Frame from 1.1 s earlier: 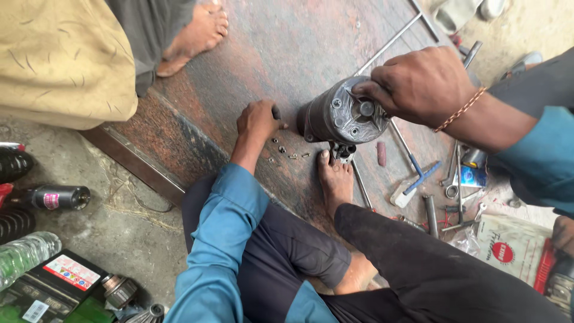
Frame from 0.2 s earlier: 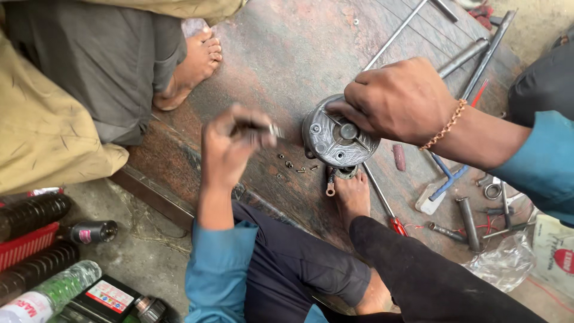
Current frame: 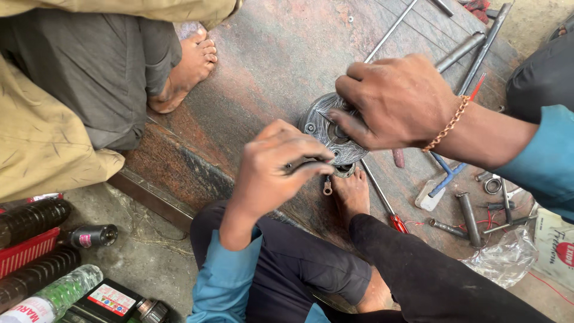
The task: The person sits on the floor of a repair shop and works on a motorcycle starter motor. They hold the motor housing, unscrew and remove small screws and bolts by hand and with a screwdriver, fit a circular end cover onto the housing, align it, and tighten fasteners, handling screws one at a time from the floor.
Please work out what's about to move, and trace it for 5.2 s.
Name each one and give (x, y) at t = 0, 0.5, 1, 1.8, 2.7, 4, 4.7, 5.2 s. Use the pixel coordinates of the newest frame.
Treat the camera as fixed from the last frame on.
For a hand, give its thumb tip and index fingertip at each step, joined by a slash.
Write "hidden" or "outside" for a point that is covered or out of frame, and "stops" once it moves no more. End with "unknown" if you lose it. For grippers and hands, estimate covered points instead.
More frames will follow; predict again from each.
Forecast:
T-handle socket wrench with blue grip: (438, 160) (438, 160) (438, 160) (438, 160) hidden hidden hidden (388, 217)
left hand: (324, 169)/(320, 154) (332, 163)/(336, 151) (328, 164)/(342, 146) (338, 161)/(336, 145) (286, 113)/(285, 113) (343, 159)/(342, 148) (328, 140)/(308, 102) (330, 139)/(307, 98)
right hand: (339, 114)/(362, 101) (346, 111)/(366, 103) (341, 109)/(377, 112) (344, 119)/(374, 113) (333, 165)/(355, 153) (394, 156)/(396, 144) (343, 182)/(341, 166) outside

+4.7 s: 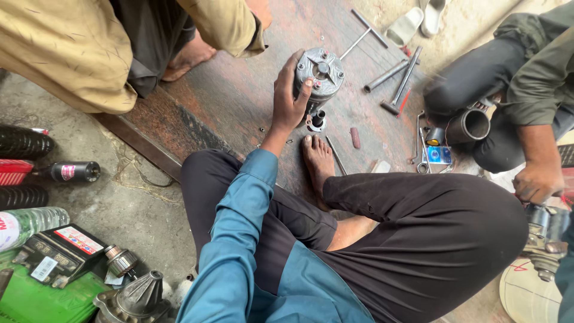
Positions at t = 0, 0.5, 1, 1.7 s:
left hand: (310, 80)/(298, 52) (311, 80)/(297, 51) (311, 79)/(299, 51) (315, 85)/(320, 74)
right hand: (313, 151)/(312, 137) outside (378, 19)/(368, 14) outside

